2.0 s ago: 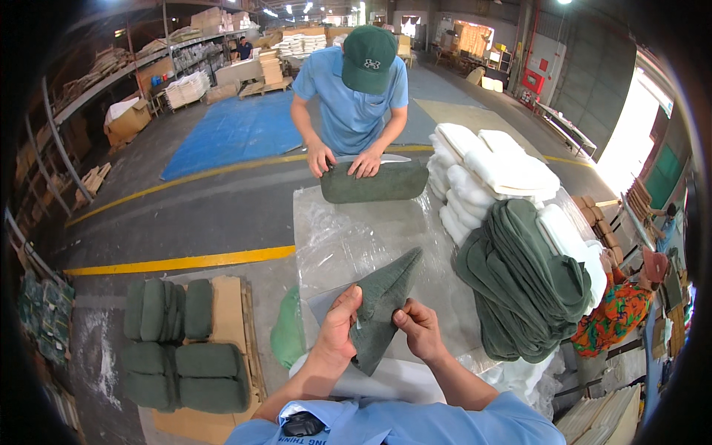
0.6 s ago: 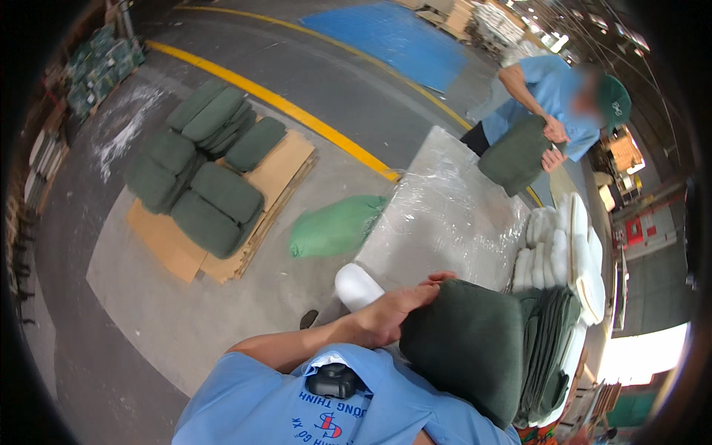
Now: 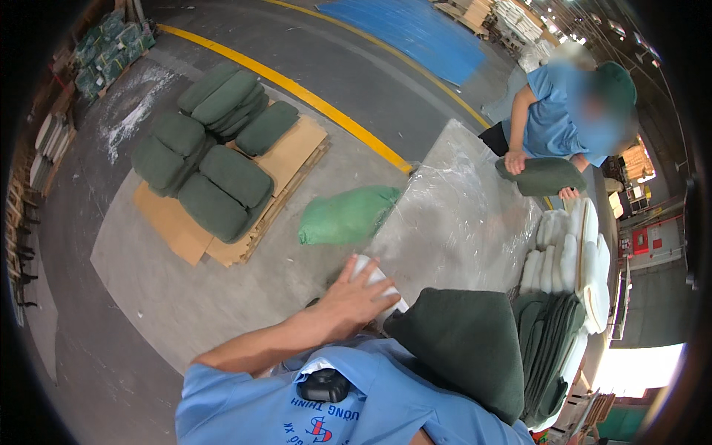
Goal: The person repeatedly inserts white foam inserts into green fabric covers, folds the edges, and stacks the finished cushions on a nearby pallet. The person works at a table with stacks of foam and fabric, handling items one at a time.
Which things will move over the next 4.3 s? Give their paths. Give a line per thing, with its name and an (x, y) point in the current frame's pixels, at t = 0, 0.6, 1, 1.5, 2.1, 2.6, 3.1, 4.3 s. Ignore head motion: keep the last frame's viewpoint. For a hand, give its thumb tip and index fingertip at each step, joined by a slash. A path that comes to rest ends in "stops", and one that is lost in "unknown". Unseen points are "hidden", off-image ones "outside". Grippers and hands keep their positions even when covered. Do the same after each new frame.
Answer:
green fabric cushion cover: (465, 345) (463, 357) (472, 341) (420, 321) (391, 316) (384, 325) (421, 309) (417, 310)
white foam insert: (382, 291) (360, 289) (368, 288) (351, 273) (429, 309) (449, 373) (388, 335) (418, 378)
left hand: (382, 312)/(394, 299) (387, 330)/(401, 319) (400, 304)/(424, 306) (350, 281)/(364, 280) (349, 277)/(351, 258) (341, 285)/(352, 272) (345, 279)/(355, 263) (352, 279)/(362, 273)
right hand: (423, 290)/(416, 290) (430, 301)/(422, 300) (433, 297)/(425, 298) (383, 274)/(380, 274) (379, 246)/(379, 243) (458, 417)/(468, 384) (499, 366)/(509, 360) (474, 380)/(479, 375)

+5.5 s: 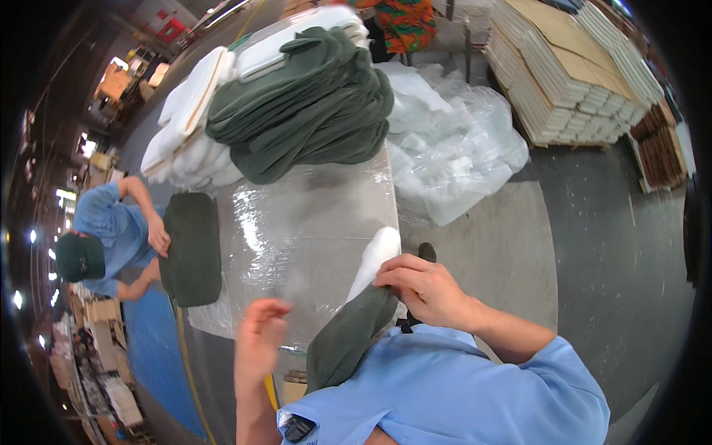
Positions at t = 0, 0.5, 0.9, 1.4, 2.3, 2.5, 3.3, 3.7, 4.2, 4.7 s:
green fabric cushion cover: (348, 336) (382, 327) (389, 339) (371, 355) (357, 334) (355, 337) (345, 340) stops
left hand: (289, 321)/(285, 315) (390, 368)/(377, 363) (399, 394)/(387, 385) (357, 313)/(366, 280) (365, 277)/(368, 284) (380, 296)/(375, 303) (368, 299)/(366, 306) (377, 304)/(370, 308) (379, 307)/(367, 307) (381, 301)/(375, 299)
right hand: (402, 285)/(380, 284) (406, 276)/(391, 295) (393, 305)/(394, 325) (382, 307)/(378, 310) (372, 279)/(369, 276) (374, 279)/(371, 280) (384, 327)/(379, 325) (378, 326)/(374, 322) (375, 324)/(375, 318) (388, 319)/(386, 315)

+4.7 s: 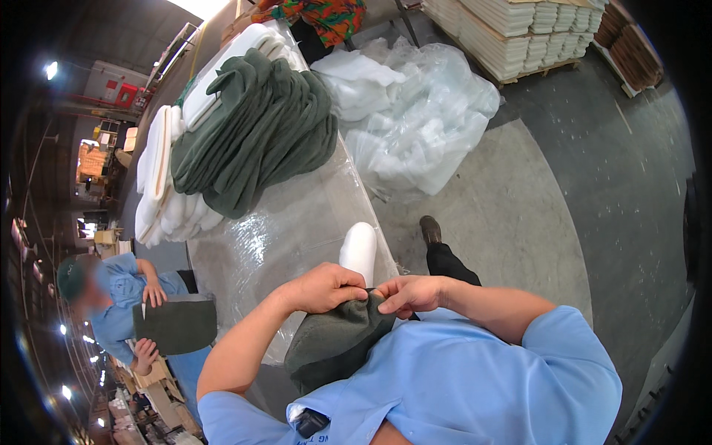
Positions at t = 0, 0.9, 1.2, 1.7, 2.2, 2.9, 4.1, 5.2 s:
green fabric cushion cover: (337, 343) (337, 336) (341, 335) (337, 316) (341, 295) (381, 313) (407, 318) (396, 316)
white foam insert: (358, 254) (358, 254) (358, 254) (354, 231) (354, 207) (386, 236) (354, 301) (368, 256)
left hand: (364, 297)/(360, 296) (363, 295)/(349, 294) (364, 292)/(349, 290) (361, 259)/(353, 250) (363, 224)/(357, 234) (399, 244)/(394, 255) (390, 251)/(389, 268) (360, 368)/(365, 368)
right hand: (378, 312)/(377, 308) (372, 299)/(377, 293) (368, 295)/(372, 290) (366, 266)/(371, 259) (368, 229)/(370, 235) (405, 246)/(402, 257) (401, 232)/(388, 251) (402, 238)/(376, 217)

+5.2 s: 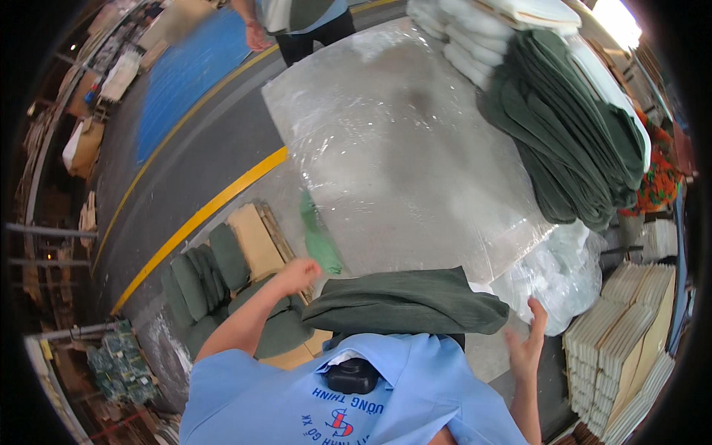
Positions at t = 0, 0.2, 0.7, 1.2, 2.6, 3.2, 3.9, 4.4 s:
green fabric cushion cover: (400, 303) (395, 302) (473, 222) (507, 252) (423, 287) (427, 300) (429, 325) (429, 329)
white foam insert: (481, 289) (322, 289) (416, 137) (539, 152) (504, 288) (507, 288) stops
left hand: (328, 273)/(327, 274) (335, 308)/(341, 303) (432, 214)/(443, 215) (516, 194)/(515, 191) (463, 274)/(461, 277) (474, 278)/(471, 283) (489, 280)/(479, 283) (496, 284)/(488, 284)
right hand: (503, 328)/(522, 303) (452, 335)/(452, 296) (486, 282)/(498, 260) (498, 310)/(514, 293) (481, 296)/(483, 293) (497, 305)/(490, 303) (492, 308)/(477, 299) (481, 315)/(468, 305)

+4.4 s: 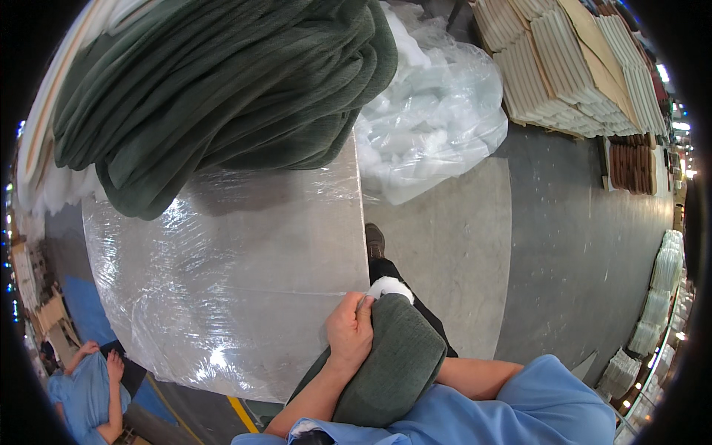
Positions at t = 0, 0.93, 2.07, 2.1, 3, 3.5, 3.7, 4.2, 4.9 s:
green fabric cushion cover: (387, 362) (359, 362) (379, 369) (380, 369) (396, 363) (399, 354) (397, 357) (399, 359) (399, 367)
white foam insert: (390, 288) (379, 285) (395, 289) (388, 291) (412, 286) (406, 284) (412, 281) hidden hidden
left hand: (370, 297)/(365, 303) (349, 308)/(355, 313) (367, 311)/(366, 309) (368, 311)/(368, 309) (410, 297)/(399, 295) (404, 283)/(390, 295) (407, 282)/(391, 292) (412, 285)/(395, 295) (418, 293)/(398, 302)
right hand: (408, 300)/(384, 316) (397, 298)/(374, 306) (412, 284)/(405, 276) (408, 285)/(401, 279) (422, 286)/(420, 290) (409, 279)/(408, 287) (425, 281)/(418, 286) (412, 280)/(413, 287) (417, 286)/(410, 295)

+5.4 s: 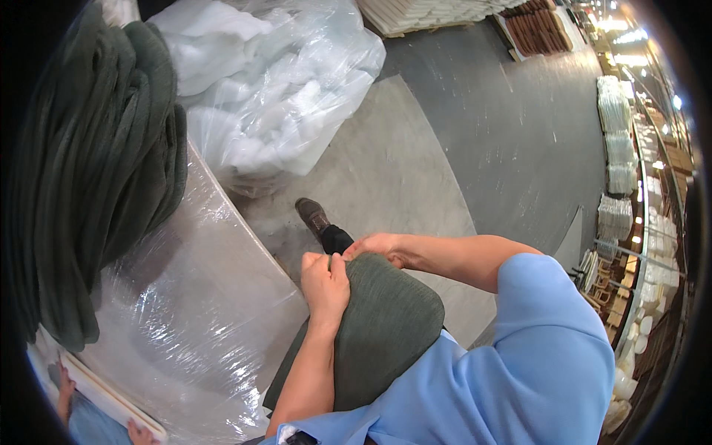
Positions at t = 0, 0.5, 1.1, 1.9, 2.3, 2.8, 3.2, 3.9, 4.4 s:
green fabric cushion cover: (376, 332) (365, 337) (359, 347) (326, 350) (289, 365) (281, 433) (305, 391) (311, 362) (315, 365)
white foam insert: hidden hidden hidden (258, 394) (201, 388) (260, 327) (321, 294) (329, 272) (334, 280)
left hand: (338, 256)/(332, 267) (334, 271)/(328, 279) (359, 269)/(361, 264) (226, 428)/(219, 418) (307, 424)/(289, 397) outside/(244, 444) (303, 425)/(270, 404) (329, 398)/(280, 368) (355, 272)/(341, 273)
right hand: (339, 258)/(341, 265) (332, 271)/(328, 277) (339, 253)/(337, 257) (319, 270)/(335, 271) (328, 258)/(327, 267) (327, 322)/(316, 322) (378, 299)/(361, 309) (324, 310)/(325, 307) (331, 303)/(315, 304)

